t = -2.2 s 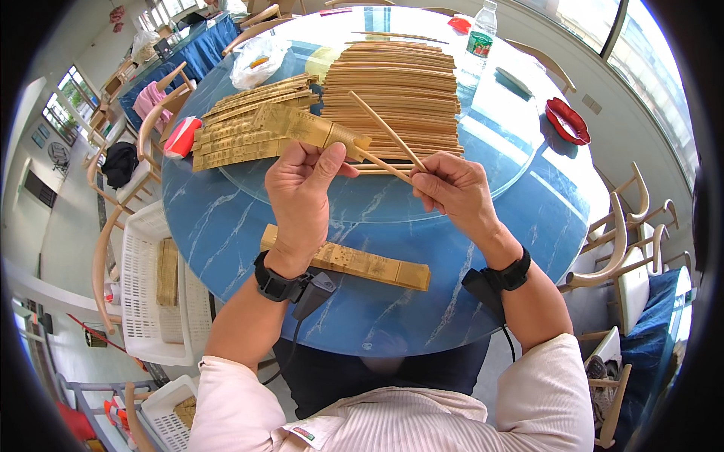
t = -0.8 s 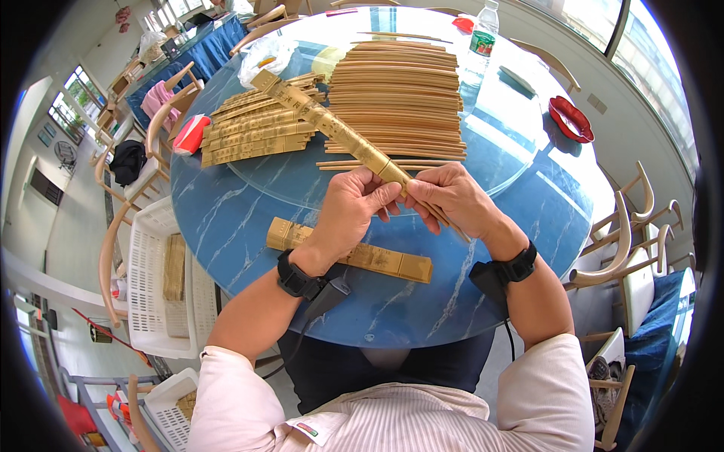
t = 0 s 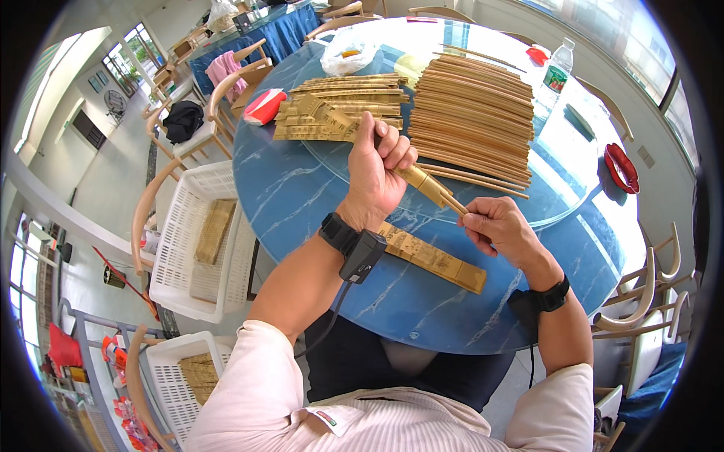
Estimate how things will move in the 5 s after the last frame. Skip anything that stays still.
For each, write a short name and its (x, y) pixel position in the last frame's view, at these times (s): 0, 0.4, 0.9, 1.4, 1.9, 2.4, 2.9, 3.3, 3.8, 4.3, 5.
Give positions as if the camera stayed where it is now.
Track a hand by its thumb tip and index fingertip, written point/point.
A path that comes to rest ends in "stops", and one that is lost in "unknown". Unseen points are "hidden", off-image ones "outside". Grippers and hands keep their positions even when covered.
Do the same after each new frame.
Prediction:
gold paper chopstick sleeve: (368, 144) (366, 145) (396, 162) (408, 132) (335, 85) hidden hidden hidden hidden hidden hidden
pair of wooden chopsticks: (439, 192) (426, 173) hidden hidden hidden hidden hidden hidden hidden hidden hidden
pair of wooden chopsticks: (464, 177) (464, 177) (464, 177) (464, 177) (464, 177) (464, 177) (464, 177) (481, 183) (514, 208) (550, 201) (524, 201)
left hand: (368, 111)/(384, 135) (338, 103)/(351, 124) (381, 118)/(401, 149) (455, 164)/(455, 160) (378, 87)/(377, 89) (372, 94)/(372, 100) (400, 153)/(399, 148) (397, 173)/(394, 167) (420, 181)/(419, 173) (428, 271)/(451, 237) (413, 276)/(433, 243)
right hand: (467, 217)/(464, 229) (471, 208)/(460, 208) (454, 219)/(448, 225) (466, 205)/(464, 218) (471, 200)/(465, 211) (484, 183)/(479, 194) (515, 158)/(509, 170) (519, 156)/(512, 165) (480, 180)/(486, 164) (566, 134)/(550, 155) (484, 188)/(483, 194)

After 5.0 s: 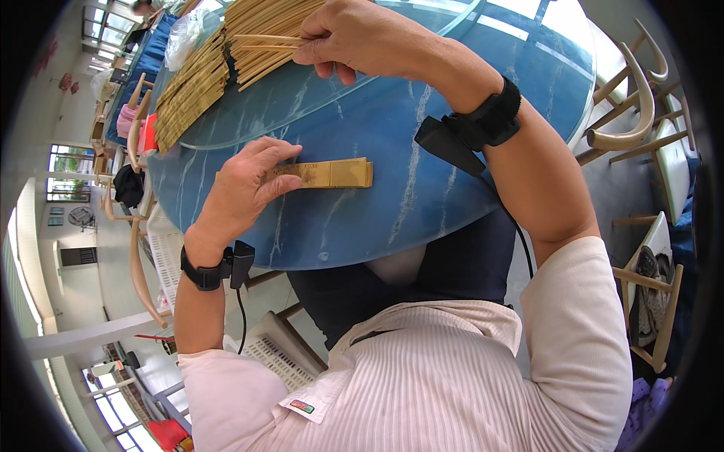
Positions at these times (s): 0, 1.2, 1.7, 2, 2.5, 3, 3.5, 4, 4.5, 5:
pair of wooden chopsticks: (322, 45) (321, 117) (349, 117) (364, 116) (361, 129) (356, 131) (351, 132) (328, 134) (291, 66) (304, 53)
stack of gold paper sleeves: (292, 175) (271, 178) (291, 172) (286, 171) (278, 180) (276, 182) (290, 174) (248, 161) (244, 159) (232, 164)
left hand: (298, 194)/(298, 150) (286, 189)/(269, 161) (242, 215)/(231, 198) (230, 217)/(210, 189) (167, 226)/(197, 186) (168, 220)/(194, 179) (256, 201)/(246, 186) (195, 165)/(193, 161) (205, 166)/(195, 158) (271, 175)/(268, 139)
right hand: (292, 66)/(308, 70) (326, 156)/(319, 136) (360, 144)/(351, 132) (364, 145)/(362, 131) (354, 163)/(350, 146) (350, 166)/(349, 146) (343, 164)/(347, 151) (313, 149)/(312, 135) (271, 57)/(289, 78) (281, 35)/(295, 60)

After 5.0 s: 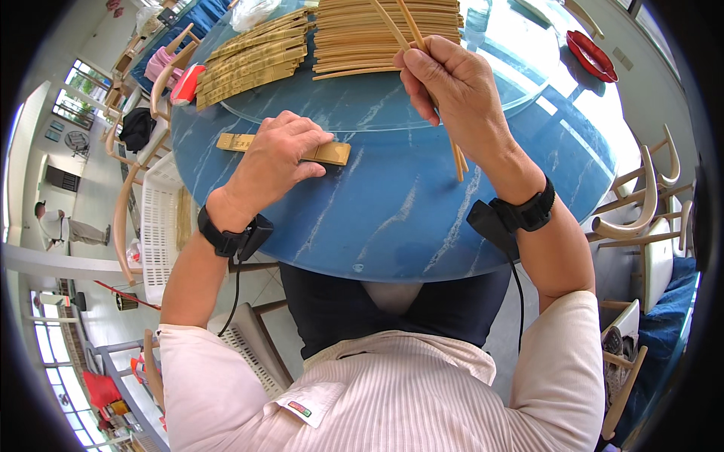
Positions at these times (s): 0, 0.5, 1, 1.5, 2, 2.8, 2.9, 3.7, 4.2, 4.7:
pair of wooden chopsticks: (432, 81) (420, 95) (421, 93) (415, 122) (450, 78) (442, 97) (442, 97) (431, 103) (411, 118) (416, 123)
stack of gold paper sleeves: (282, 147) (283, 147) (290, 164) stops
gold paper chopstick sleeve: hidden hidden hidden (301, 146) (354, 65) (297, 42) (297, 41) (314, 46) (294, 18) (332, 31)
left hand: (319, 172)/(332, 137) (313, 169)/(329, 141) (325, 183)/(334, 151) (318, 167)/(325, 133) (372, 118)/(374, 115) (310, 51)/(320, 50) (310, 52)/(319, 49) (341, 68)/(344, 72) (343, 62)/(346, 67) (380, 83)/(388, 74)
right hand: (409, 51)/(407, 79) (386, 69)/(389, 93) (385, 71)/(387, 93) (366, 120)/(385, 126) (403, 73)/(423, 68) (409, 88)/(423, 82) (409, 88)/(422, 81) (398, 97)/(402, 93) (397, 87)/(385, 119) (377, 116)/(388, 85)

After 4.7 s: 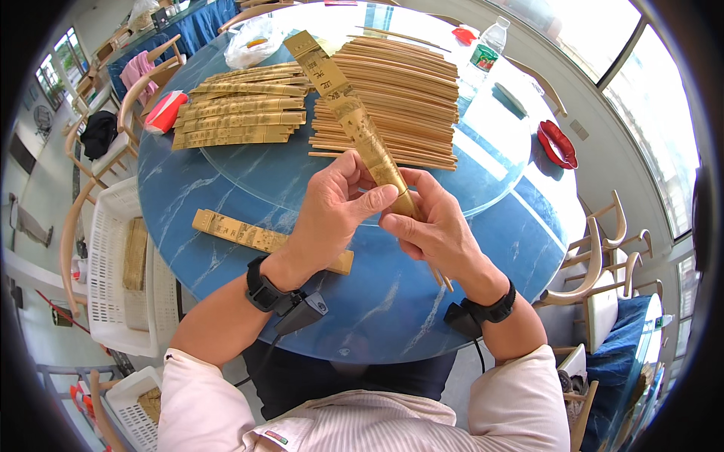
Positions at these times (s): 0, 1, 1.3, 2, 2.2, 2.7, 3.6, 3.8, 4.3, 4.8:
pair of wooden chopsticks: (412, 226) (356, 221) (340, 201) hidden hidden hidden hidden hidden hidden hidden
gold paper chopstick sleeve: (353, 119) (279, 148) (261, 143) (288, 153) (288, 149) (265, 120) (221, 133) (221, 122) (236, 121) (232, 107)
left hand: (392, 188)/(396, 176) (297, 130)/(315, 161) (260, 115)/(281, 137) (295, 135)/(322, 165) (312, 137)/(339, 165) (333, 134)/(323, 122) (266, 125)/(253, 121) (267, 120)/(253, 113) (227, 117)/(222, 108) (224, 136)/(219, 119)
right hand: (381, 218)/(387, 180) (371, 232)/(361, 233) (375, 226)/(356, 198) (373, 226)/(365, 228) (380, 216)/(375, 225) (400, 191)/(391, 197) (394, 201)/(388, 204) (393, 203)/(386, 204) (389, 203)/(385, 206) (385, 199)/(381, 205)

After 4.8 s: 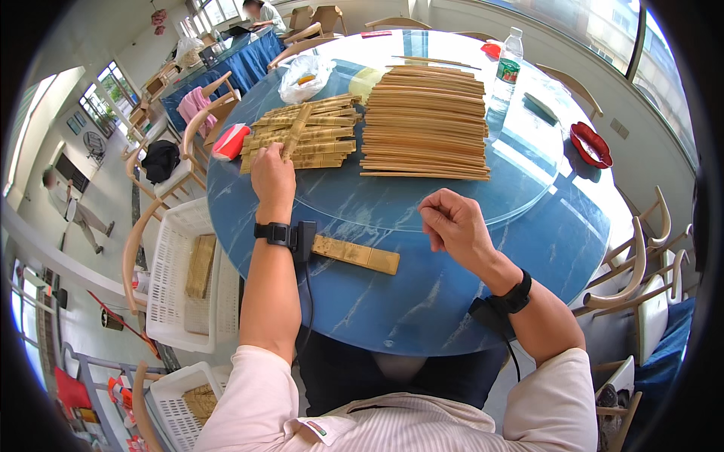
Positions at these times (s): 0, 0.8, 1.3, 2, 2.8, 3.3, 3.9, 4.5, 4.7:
pair of wooden chopsticks: hidden hidden hidden (434, 182) (446, 181) (448, 196) (445, 183) (447, 183) (446, 199)
left hand: (286, 162)/(281, 148) (336, 137)/(341, 128) (392, 173)/(395, 168) (387, 190)/(387, 176) (404, 172)/(397, 174) (378, 168)/(400, 162) (364, 248)/(363, 232) (360, 267)/(368, 242) (363, 260)/(373, 228)
right hand: (425, 209)/(423, 215) (437, 186)/(436, 195) (502, 137)/(495, 142) (506, 136)/(498, 140) (446, 187)/(449, 184) (448, 195)/(447, 206) (439, 187)/(443, 201) (438, 184)/(449, 198) (423, 212)/(435, 211)

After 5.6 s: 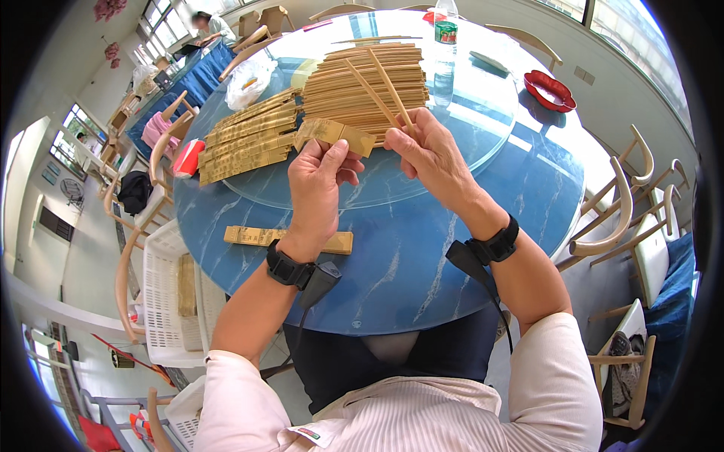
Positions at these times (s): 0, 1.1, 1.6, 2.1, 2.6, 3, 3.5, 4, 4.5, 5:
pair of wooden chopsticks: (409, 133) (412, 156) (408, 167) (383, 183) (384, 196) (385, 202) (385, 192) (375, 204) (344, 196) (338, 196)
gold paper chopstick sleeve: (330, 133) (257, 133) (282, 131) (265, 121) (295, 122) (302, 123) (327, 130) (285, 154) (256, 158) (262, 162)
left hand: (339, 143)/(348, 146) (279, 138)/(286, 140) (303, 141)/(305, 152) (285, 141)/(291, 143) (299, 138)/(307, 141) (304, 140)/(313, 145) (345, 156)/(353, 158) (307, 137)/(332, 140) (270, 139)/(290, 159) (259, 143)/(284, 155)
right hand: (386, 137)/(395, 136) (389, 160)/(391, 155) (382, 166)/(385, 167) (376, 181)/(375, 201) (373, 193)/(376, 217) (374, 196)/(379, 228) (375, 176)/(379, 213) (367, 204)/(369, 217) (369, 210)/(368, 223) (366, 204)/(349, 200)

